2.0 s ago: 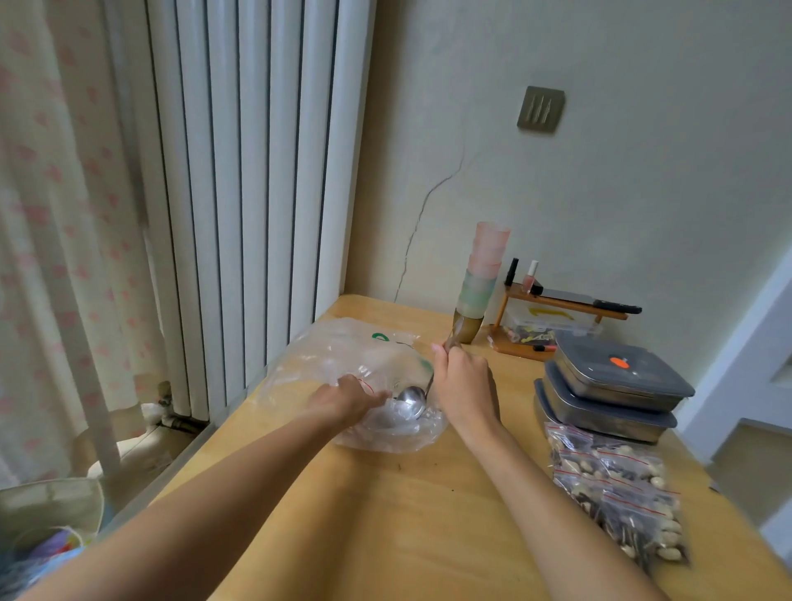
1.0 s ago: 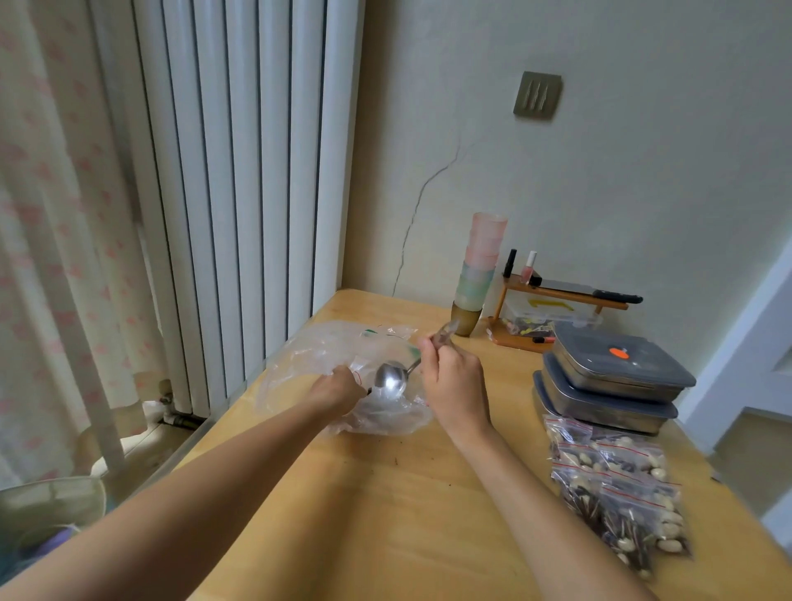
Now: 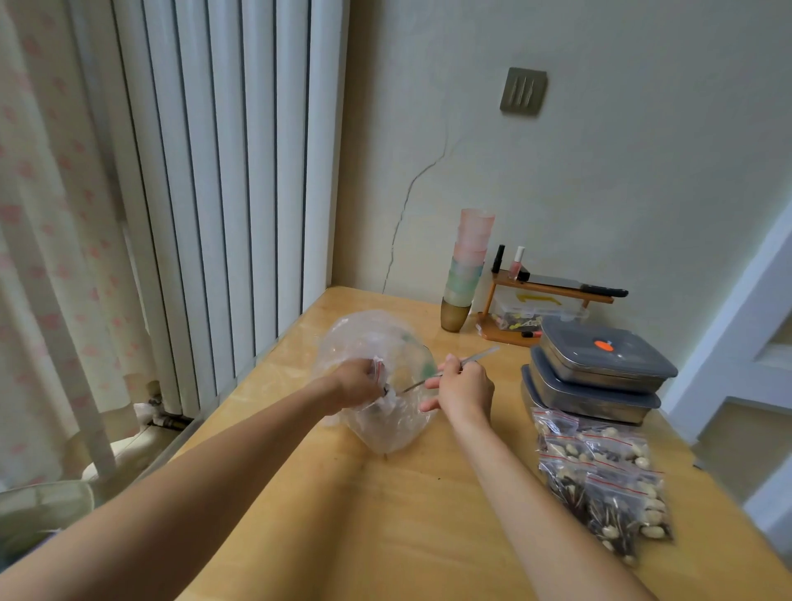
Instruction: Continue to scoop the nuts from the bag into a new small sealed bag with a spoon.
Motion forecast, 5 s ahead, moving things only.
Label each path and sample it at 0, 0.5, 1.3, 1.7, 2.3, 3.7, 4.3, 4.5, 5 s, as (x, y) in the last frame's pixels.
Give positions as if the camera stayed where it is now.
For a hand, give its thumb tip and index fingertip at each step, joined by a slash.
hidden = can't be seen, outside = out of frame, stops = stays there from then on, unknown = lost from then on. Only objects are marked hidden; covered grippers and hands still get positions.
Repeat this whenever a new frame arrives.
long metal spoon: (432, 378) (435, 380) (444, 362) (436, 345) (368, 339) (410, 346) (418, 359) (417, 360) (432, 360)
large clear plastic bag: (375, 374) (364, 373) (354, 374) (357, 375) (348, 378) (346, 374) (345, 371) (344, 370) (361, 368)
small zip bag of nuts: (377, 377) (361, 385) (332, 412) (346, 394) (352, 394) (342, 388) (353, 378) (356, 372) (360, 358)
left hand: (382, 380)/(374, 390) (352, 397)/(351, 397) (351, 406)/(338, 407) (366, 399)/(348, 389) (365, 396)/(345, 391) (368, 383)/(338, 399) (364, 379)/(350, 398) (364, 371)/(353, 391) (370, 363)/(371, 376)
right hand: (459, 358)/(440, 374) (458, 363)/(441, 375) (476, 333)/(456, 351) (472, 319)/(449, 338) (359, 302)/(373, 317) (425, 308)/(421, 334) (423, 333)/(423, 359) (420, 336)/(420, 356) (436, 341)/(432, 361)

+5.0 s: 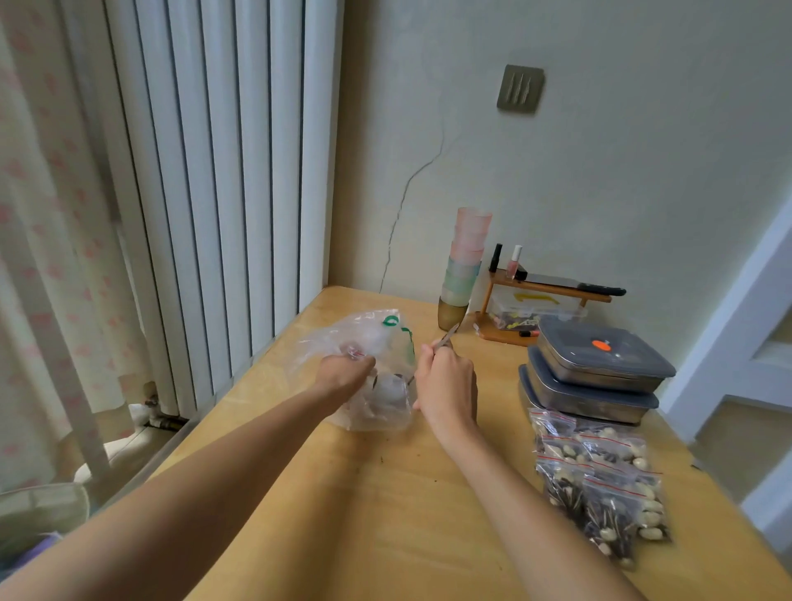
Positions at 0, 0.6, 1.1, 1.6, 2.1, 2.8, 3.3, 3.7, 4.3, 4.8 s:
long metal spoon: (428, 361) (433, 377) (428, 368) (404, 351) (422, 349) (431, 338) (389, 345) (395, 354) (432, 366) (428, 368)
large clear plastic bag: (356, 369) (350, 372) (343, 372) (339, 373) (336, 374) (317, 376) (320, 378) (325, 386) (354, 384) (347, 374)
small zip bag of nuts: (355, 359) (359, 377) (354, 380) (352, 380) (350, 372) (350, 369) (364, 396) (383, 415) (371, 420) (359, 395)
left hand: (365, 364)/(367, 377) (356, 395)/(347, 389) (336, 383)/(338, 383) (347, 390)/(345, 389) (348, 371)/(341, 377) (337, 362)/(334, 378) (364, 393)/(347, 397) (382, 415)/(401, 408) (387, 421)/(378, 426) (349, 395)/(347, 395)
right hand: (431, 341)/(427, 362) (462, 358)/(445, 373) (443, 345)/(436, 365) (416, 336)/(411, 340) (443, 331)/(432, 344) (455, 316)/(443, 326) (404, 329)/(392, 340) (407, 333)/(401, 352) (444, 332)/(439, 353) (436, 339)/(432, 356)

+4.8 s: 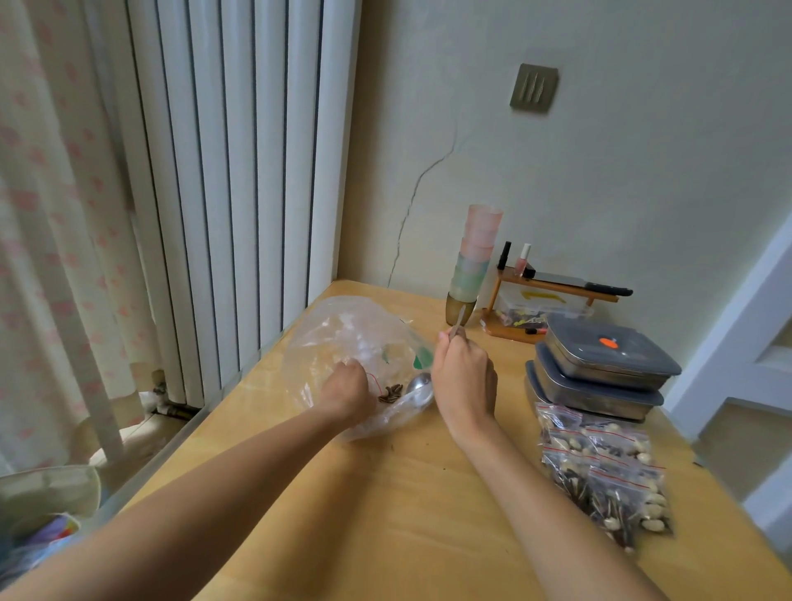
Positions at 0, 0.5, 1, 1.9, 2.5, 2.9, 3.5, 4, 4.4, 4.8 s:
long metal spoon: (441, 359) (443, 361) (459, 383) (458, 361) (463, 368) (467, 368) (463, 382) (467, 356) (439, 341) (395, 334)
large clear plastic bag: (359, 364) (358, 363) (409, 351) (357, 362) (370, 366) (376, 363) (398, 353) (359, 359) (366, 350) (363, 350)
small zip bag of nuts: (370, 385) (370, 371) (394, 351) (356, 387) (376, 388) (385, 379) (396, 372) (370, 378) (372, 389) (378, 386)
left hand: (361, 385)/(358, 385) (364, 375)/(362, 380) (398, 353)/(398, 348) (345, 390)/(347, 392) (382, 390)/(365, 402) (380, 378)/(381, 384) (387, 369)/(397, 371) (383, 381)/(365, 367) (393, 378)/(370, 385) (394, 380)/(380, 389)
right hand: (449, 331)/(444, 348) (450, 337)/(446, 357) (483, 371)/(465, 382) (491, 340)/(471, 353) (488, 333)/(476, 352) (486, 342)/(476, 360) (495, 368)/(474, 378) (504, 337)/(480, 353) (474, 309)/(458, 333) (396, 315)/(402, 320)

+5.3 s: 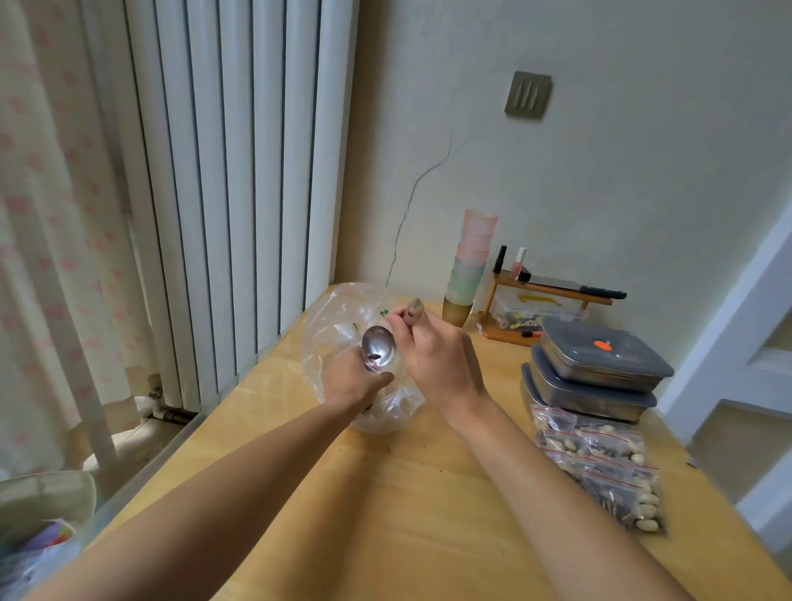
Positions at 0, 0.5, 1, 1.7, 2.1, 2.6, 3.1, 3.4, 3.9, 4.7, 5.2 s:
long metal spoon: (394, 332) (402, 323) (426, 370) (420, 394) stops
large clear plastic bag: (361, 353) (363, 354) (363, 351) (344, 357) stops
small zip bag of nuts: (372, 388) (374, 387) (358, 390) (402, 381) (411, 384) (406, 384) stops
left hand: (392, 377)/(373, 378) (393, 374)/(375, 373) (367, 366)/(373, 377) (420, 376)/(403, 353) (420, 360)/(417, 370) (399, 351)/(410, 369) (394, 355)/(398, 364) (394, 358)/(398, 363) (398, 358)/(404, 367) (399, 360)/(402, 373) (401, 364)/(404, 375)
right hand: (399, 309)/(405, 316) (418, 297)/(419, 311) (448, 363)/(434, 370) (434, 365)/(419, 355) (432, 353)/(430, 358) (422, 365)/(416, 370) (420, 365)/(418, 368) (420, 367)/(417, 369) (409, 368)/(408, 371) (411, 369)/(406, 374) (406, 372)/(404, 376)

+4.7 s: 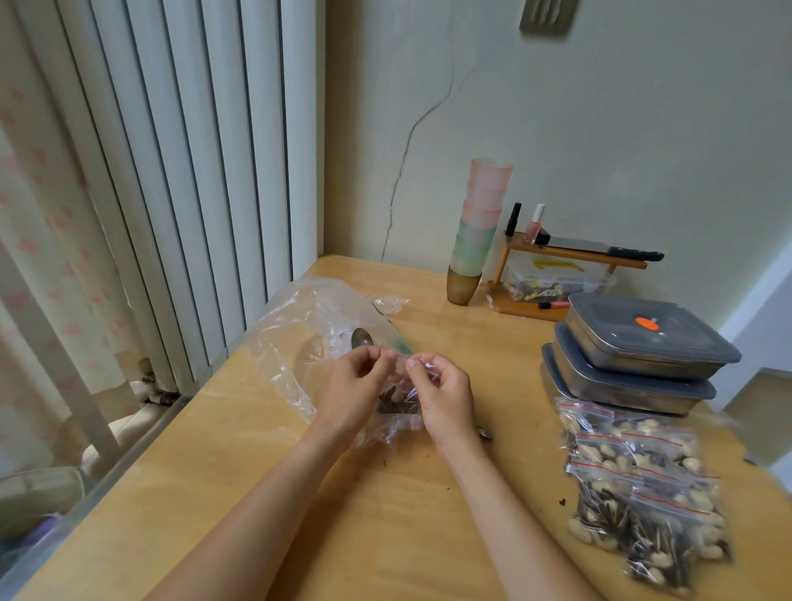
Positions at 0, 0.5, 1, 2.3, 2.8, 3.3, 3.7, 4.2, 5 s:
left hand: (393, 353)/(398, 368) (396, 358)/(400, 370) (394, 353)/(396, 365) (391, 354)/(392, 367) (387, 352)/(386, 367) (391, 357)/(391, 369) (388, 356)/(395, 370) (393, 359)/(396, 364) (383, 330)/(395, 333)
right hand: (409, 361)/(403, 369) (403, 365)/(400, 371) (409, 364)/(409, 370) (417, 362)/(416, 367) (407, 361)/(406, 364) (405, 363)/(407, 370) (403, 367)/(399, 370) (407, 366)/(404, 367) (420, 343)/(418, 353)

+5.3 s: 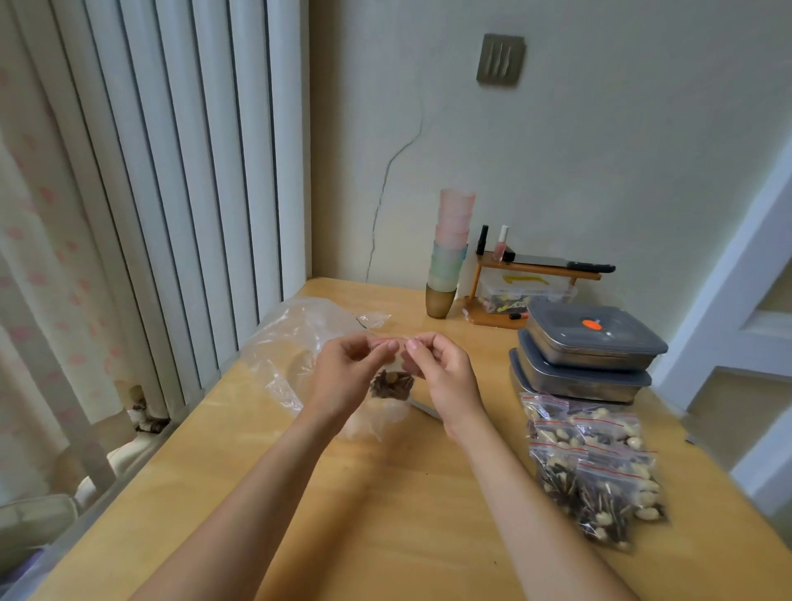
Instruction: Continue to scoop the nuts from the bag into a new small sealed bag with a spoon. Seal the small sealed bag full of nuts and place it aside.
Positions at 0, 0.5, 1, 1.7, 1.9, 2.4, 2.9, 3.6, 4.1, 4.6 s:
small zip bag of nuts: (392, 372) (442, 428) (469, 454) (533, 468) (583, 505) (671, 533) stops
small zip bag of nuts: (605, 507) (605, 507) (605, 507) (605, 507) (608, 509) (613, 514) (616, 493) (534, 473) (472, 486) (470, 487)
left hand: (398, 342)/(401, 350) (428, 380)/(448, 398) (450, 399)/(454, 428) (507, 419)/(522, 441) (554, 448)/(580, 490) (610, 503)/(593, 454) (602, 484)/(602, 481) (524, 448)/(522, 449) (459, 447)/(458, 461) (453, 447)/(459, 461)
right hand: (411, 345)/(406, 352) (444, 387)/(451, 393) (475, 412)/(470, 421) (535, 420)/(531, 426) (578, 453)/(574, 462) (698, 506)/(687, 506) (655, 478)/(637, 466) (539, 444)/(539, 446) (484, 452)/(481, 463) (464, 450)/(465, 450)

